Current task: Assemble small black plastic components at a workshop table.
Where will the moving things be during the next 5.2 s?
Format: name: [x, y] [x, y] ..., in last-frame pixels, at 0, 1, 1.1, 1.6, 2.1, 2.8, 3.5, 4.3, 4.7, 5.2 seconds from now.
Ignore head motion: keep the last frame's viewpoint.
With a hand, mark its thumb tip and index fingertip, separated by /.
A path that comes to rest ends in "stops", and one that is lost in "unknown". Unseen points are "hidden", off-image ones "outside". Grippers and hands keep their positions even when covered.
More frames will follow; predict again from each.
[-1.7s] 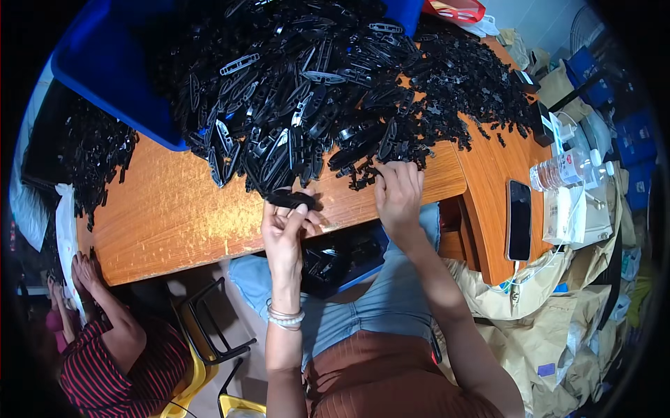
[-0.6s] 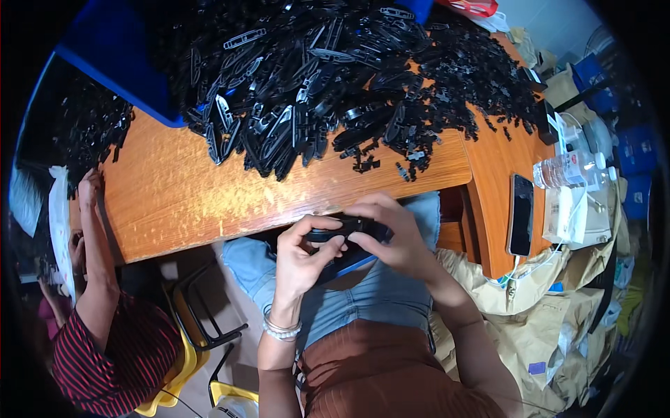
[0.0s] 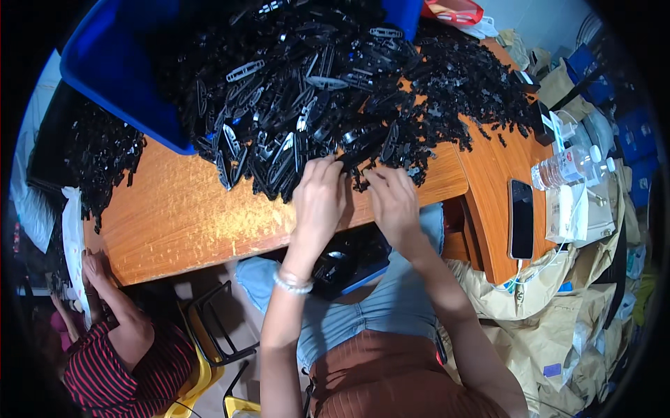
black oval plastic shell: [351, 157] [334, 238] [334, 237] [337, 246] [335, 246] [336, 249] hidden hidden hidden hidden
left hand: [341, 173]/[339, 164] [336, 243]/[332, 226] [339, 243]/[335, 227] [340, 253]/[336, 240] [335, 253]/[333, 238] [339, 254]/[337, 241] [313, 187]/[298, 177] [347, 239]/[342, 219] [340, 244]/[337, 231] [296, 219]/[293, 210]
right hand: [374, 187]/[369, 173] [356, 233]/[349, 227] [357, 234]/[350, 230] [356, 243]/[355, 234] [356, 241]/[353, 236] [355, 243]/[353, 236] [358, 222]/[352, 212] [364, 225]/[360, 221] [357, 238]/[354, 227] [361, 248]/[354, 241]

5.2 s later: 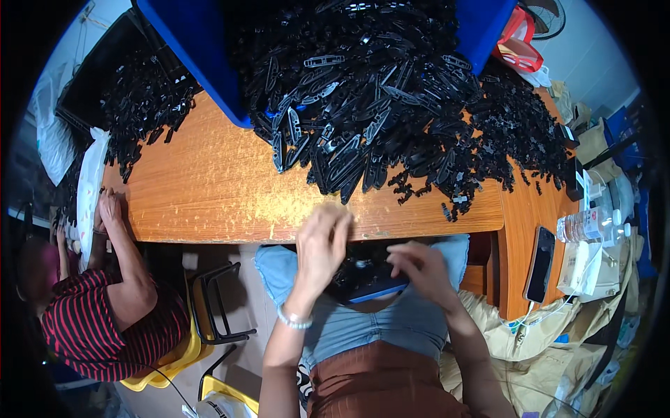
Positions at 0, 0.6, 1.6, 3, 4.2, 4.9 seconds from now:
black oval plastic shell: hidden [345, 184] [375, 261] hidden hidden hidden
black oval plastic shell: hidden hidden [360, 191] [352, 211] [377, 272] hidden
black oval plastic shell: hidden hidden hidden [373, 178] [373, 178] [360, 205]
left hand: [344, 219]/[344, 210] [352, 200]/[337, 191] [382, 268]/[380, 252] [350, 222]/[335, 202] [368, 268]/[373, 263] [357, 213]/[350, 210]
right hand: [396, 262]/[391, 254] [418, 208]/[414, 203] [402, 256]/[400, 252] [405, 209]/[398, 200] [385, 274]/[381, 263] [410, 191]/[410, 188]

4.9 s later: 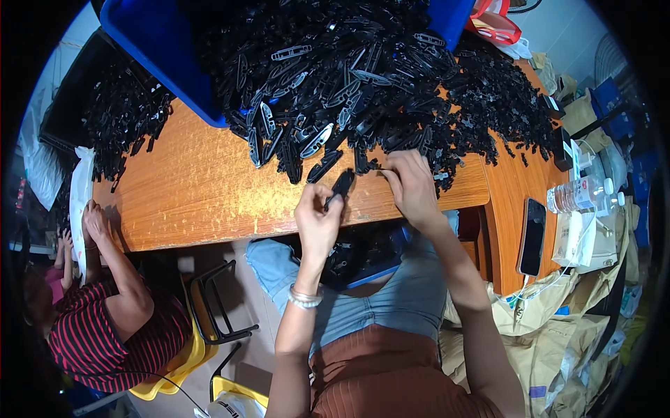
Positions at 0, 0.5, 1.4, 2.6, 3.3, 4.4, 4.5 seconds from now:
black oval plastic shell: [339, 189] [361, 231] hidden hidden hidden hidden hidden
black oval plastic shell: [361, 158] [361, 158] [361, 158] [354, 226] [358, 233] hidden hidden
black oval plastic shell: [325, 165] [325, 165] [325, 165] [325, 165] [325, 165] [358, 215] [358, 215]
small black plastic clip: [376, 165] [366, 229] hidden hidden hidden hidden hidden
left hand: [339, 198]/[332, 195] [359, 243]/[356, 225] [362, 172]/[351, 172] [360, 235]/[358, 217] [361, 235]/[363, 226] [360, 222]/[356, 208] [361, 223]/[357, 208]
right hand: [390, 172]/[390, 168] [381, 228]/[380, 222] [381, 195]/[377, 185] [383, 224]/[379, 216] [377, 237]/[371, 223] [384, 212]/[378, 205] [383, 214]/[376, 207]

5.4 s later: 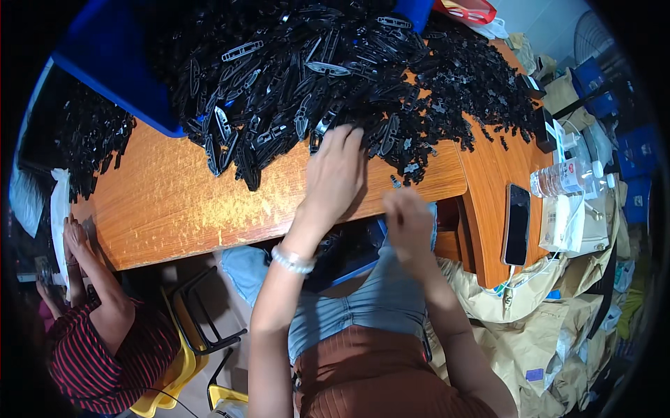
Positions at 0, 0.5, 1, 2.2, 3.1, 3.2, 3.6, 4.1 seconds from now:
black oval plastic shell: hidden [337, 166] [354, 224] hidden hidden hidden hidden hidden
black oval plastic shell: hidden hidden [364, 145] hidden [336, 222] [333, 223] [338, 228] hidden
small black plastic clip: hidden [378, 194] [361, 220] hidden hidden hidden hidden hidden
left hand: [361, 151]/[357, 143] [333, 180]/[327, 171] [349, 232]/[345, 216] [364, 158]/[369, 136] [347, 230]/[342, 206] [345, 230]/[342, 213] [340, 233]/[338, 220] [327, 158]/[319, 150]
right hand: [379, 209]/[376, 200] [388, 191]/[383, 181] [374, 221]/[370, 211] [417, 170]/[413, 160] [362, 220]/[355, 213] [364, 224]/[355, 217] [355, 232]/[351, 218] [367, 193]/[365, 183]

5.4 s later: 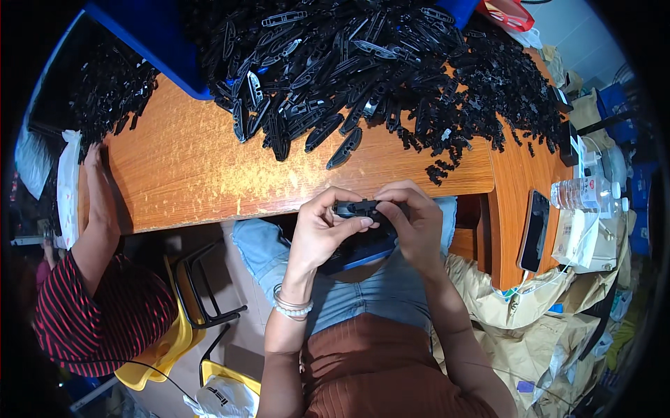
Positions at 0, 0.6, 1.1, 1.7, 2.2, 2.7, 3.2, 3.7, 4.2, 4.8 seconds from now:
black oval plastic shell: [344, 148] [344, 148] [352, 142] [361, 207] [365, 207] hidden hidden hidden hidden hidden
black oval plastic shell: [323, 132] [323, 132] [323, 132] [323, 132] [323, 132] [323, 131] [342, 171] [364, 200] [360, 208] [367, 211]
small black plastic clip: hidden hidden hidden [388, 148] [388, 148] [388, 148] [386, 162] [376, 197] [371, 202] [376, 207]
left hand: [367, 221]/[362, 196] [359, 225]/[362, 214] [349, 158]/[341, 137] [374, 217]/[365, 196] [367, 218]/[366, 203] [317, 148]/[309, 137] [339, 186]/[323, 182] [362, 219]/[353, 193] [368, 213]/[357, 197] [371, 218]/[369, 201]
right hand: [380, 205]/[380, 201] [373, 228]/[369, 210] [422, 141]/[423, 140] [387, 204]/[384, 195] [382, 219]/[381, 201] [385, 199]/[380, 190] [397, 170]/[396, 164] [387, 196]/[381, 186] [387, 210]/[384, 197] [392, 205]/[390, 202]

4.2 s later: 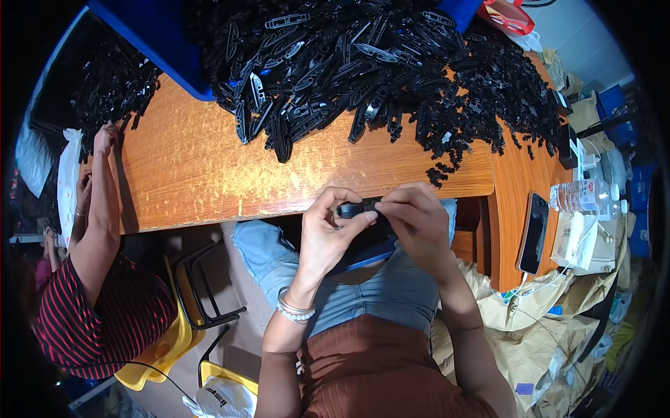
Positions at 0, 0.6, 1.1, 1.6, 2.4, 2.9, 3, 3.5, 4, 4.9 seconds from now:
black oval plastic shell: [358, 123] [358, 123] [358, 123] [358, 123] [351, 156] [346, 179] [351, 185] [364, 206] [372, 216] [385, 225]
small black plastic clip: hidden hidden hidden hidden hidden [384, 176] [386, 182] [376, 203] hidden hidden
left hand: [368, 215]/[358, 199] [371, 220]/[369, 202] [368, 218]/[367, 204] [367, 218]/[364, 205] [362, 129]/[346, 116] [348, 194]/[340, 175] [354, 200]/[344, 180] [371, 217]/[367, 195] [369, 225]/[366, 212] [354, 199]/[364, 202]
right hand: [387, 212]/[384, 199] [392, 207]/[391, 204] [388, 215]/[389, 200] [379, 223]/[373, 205] [386, 129]/[397, 115] [392, 176]/[385, 165] [397, 183]/[390, 170] [393, 207]/[392, 198] [384, 225]/[379, 206] [394, 238]/[389, 221]

